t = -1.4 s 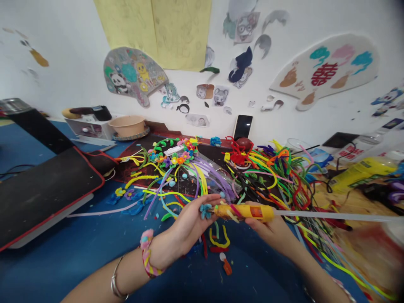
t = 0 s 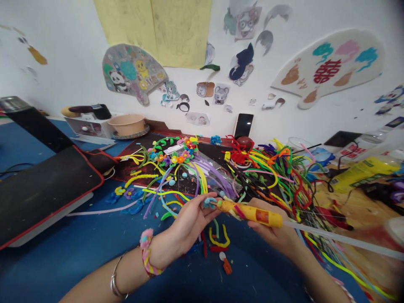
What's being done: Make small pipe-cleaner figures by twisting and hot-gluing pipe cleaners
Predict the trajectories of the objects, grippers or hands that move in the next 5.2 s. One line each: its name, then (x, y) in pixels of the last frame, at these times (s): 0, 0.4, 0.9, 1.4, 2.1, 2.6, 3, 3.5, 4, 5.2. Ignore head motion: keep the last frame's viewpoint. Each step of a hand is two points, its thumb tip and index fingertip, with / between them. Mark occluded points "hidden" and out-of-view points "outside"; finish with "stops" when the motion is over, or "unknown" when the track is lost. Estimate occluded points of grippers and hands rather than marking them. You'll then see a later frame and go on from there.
yellow hot glue gun: (254, 215) (253, 215) (254, 216) (246, 210) (236, 203) (241, 203) stops
small blue pipe-cleaner flower: (210, 203) (208, 207) (207, 210) (207, 208) (209, 213) (212, 226) (213, 224) (210, 221) (209, 220) (205, 218)
left hand: (210, 195)/(218, 193) (210, 196)/(219, 195) (212, 197)/(218, 194) (209, 196)/(218, 195) (208, 194)/(218, 189) (213, 203)/(223, 205) (213, 203)/(223, 205) (211, 203)/(220, 202) stops

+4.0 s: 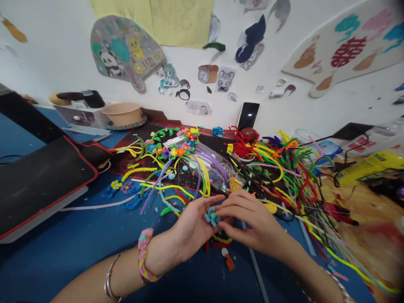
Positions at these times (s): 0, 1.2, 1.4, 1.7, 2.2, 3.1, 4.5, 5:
small blue pipe-cleaner flower: (212, 217) (207, 215) (206, 214) (204, 215) (205, 216) (206, 215) (210, 217) (227, 202)
left hand: (215, 201)/(225, 196) (212, 201)/(223, 196) (211, 200)/(222, 195) (210, 200)/(221, 195) (210, 200)/(222, 194) (211, 199)/(224, 194) (215, 199)/(227, 203) (226, 209)/(233, 197)
right hand: (221, 221)/(215, 218) (214, 223)/(210, 217) (212, 221)/(208, 215) (212, 221)/(206, 216) (212, 222)/(207, 217) (212, 221)/(207, 218) (218, 224)/(209, 210) (233, 206)/(227, 192)

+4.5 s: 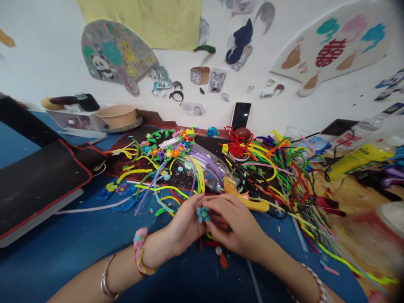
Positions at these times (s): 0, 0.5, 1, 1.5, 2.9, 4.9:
small blue pipe-cleaner flower: (203, 214) (219, 199) (220, 196) (220, 197) (220, 200) (112, 181)
left hand: (208, 197)/(219, 200) (218, 205)/(223, 194) (216, 204)/(218, 203) (216, 203)/(217, 203) (217, 205)/(218, 198) (113, 183)/(116, 181)
right hand: (211, 220)/(202, 207) (225, 202)/(218, 189) (224, 204)/(219, 188) (224, 205)/(220, 190) (223, 205)/(220, 197) unknown

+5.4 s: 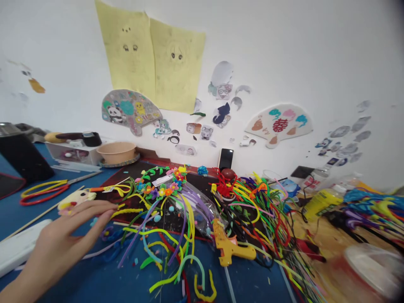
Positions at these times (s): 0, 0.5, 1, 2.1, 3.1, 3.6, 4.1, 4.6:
red pipe cleaner: (183, 269) (183, 269) (183, 269) (183, 269) (187, 277) (180, 233) (156, 187) (196, 208)
left hand: (112, 217)/(117, 208) (180, 235)/(186, 227) (189, 246)/(186, 241) (174, 247)/(177, 250) (173, 224)/(183, 230) (158, 216)/(175, 206) (164, 205)/(174, 208) (176, 215)/(180, 212)

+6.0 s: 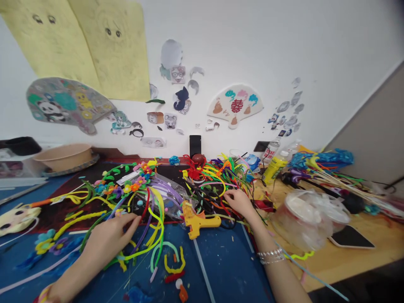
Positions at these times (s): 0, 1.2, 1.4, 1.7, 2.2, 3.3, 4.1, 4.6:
pale yellow pipe cleaner: hidden hidden hidden (233, 216) (220, 202) (220, 185) (220, 198) (222, 198)
left hand: (140, 218)/(138, 223) (140, 221)/(139, 226) (139, 220)/(139, 224) (139, 220)/(138, 225) (139, 220)/(138, 225) (152, 242)/(165, 227) (147, 221)/(155, 213) (145, 228)/(146, 228)

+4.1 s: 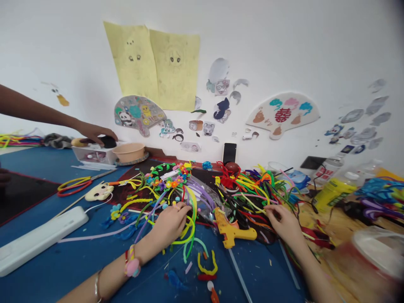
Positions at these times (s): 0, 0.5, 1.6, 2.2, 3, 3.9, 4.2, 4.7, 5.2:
purple pipe cleaner: hidden hidden (215, 184) (223, 182) (181, 243) (198, 235) (209, 215) (208, 195) (189, 204)
pale yellow pipe cleaner: (258, 211) (260, 212) (255, 197) (273, 222) stops
left hand: (186, 215)/(191, 210) (183, 220)/(183, 221) (184, 255)/(194, 259) (208, 244)/(209, 244) (165, 193)/(166, 186) (199, 233)/(205, 254) (187, 244)/(192, 257) (150, 246)/(160, 247) (156, 172)/(158, 178)
right hand: (268, 211)/(265, 210) (268, 212)/(265, 211) (269, 210)/(266, 205) (216, 245)/(209, 243) (213, 282)/(197, 276) (212, 291)/(197, 281) (208, 282)/(194, 279) (204, 246)/(188, 243) (186, 257)/(178, 249)

